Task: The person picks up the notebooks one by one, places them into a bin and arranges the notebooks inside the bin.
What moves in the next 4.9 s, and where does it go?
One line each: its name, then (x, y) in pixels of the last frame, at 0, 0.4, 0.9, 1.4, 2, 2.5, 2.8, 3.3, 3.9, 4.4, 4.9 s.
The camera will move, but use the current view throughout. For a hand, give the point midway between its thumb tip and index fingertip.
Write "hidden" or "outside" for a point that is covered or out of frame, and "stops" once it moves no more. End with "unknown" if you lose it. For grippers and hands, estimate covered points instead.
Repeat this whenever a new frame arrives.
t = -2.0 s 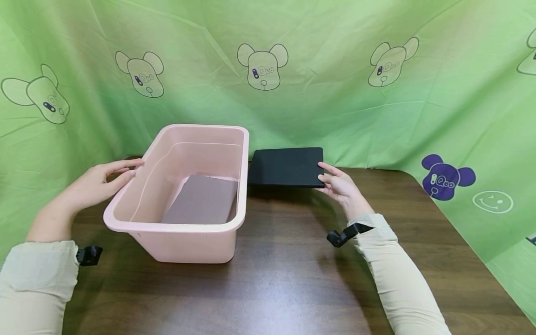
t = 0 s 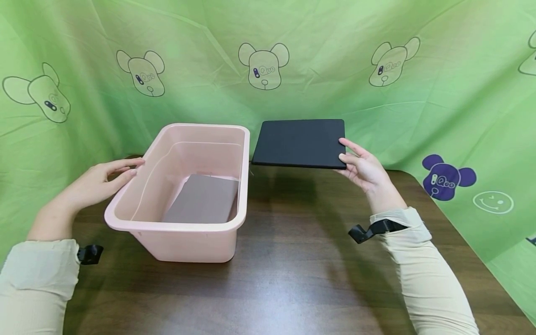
black notebook: (300, 143) (303, 138) (304, 130) (300, 123) (291, 120) (281, 121) (271, 120) (260, 124) (246, 131) (238, 134) (229, 142)
right hand: (353, 145) (358, 140) (362, 132) (359, 125) (351, 122) (340, 119) (331, 116) (318, 116) (301, 114) (291, 114) (279, 117)

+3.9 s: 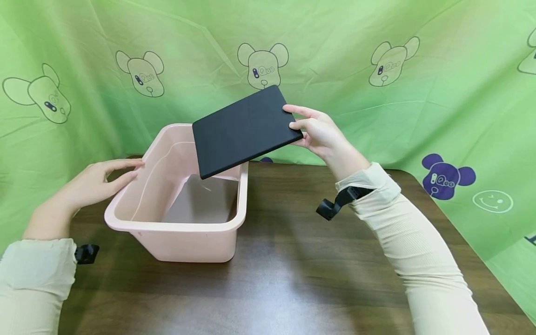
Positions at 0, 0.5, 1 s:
black notebook: (245, 131) (237, 135) (228, 143)
right hand: (300, 114) (290, 115) (278, 118)

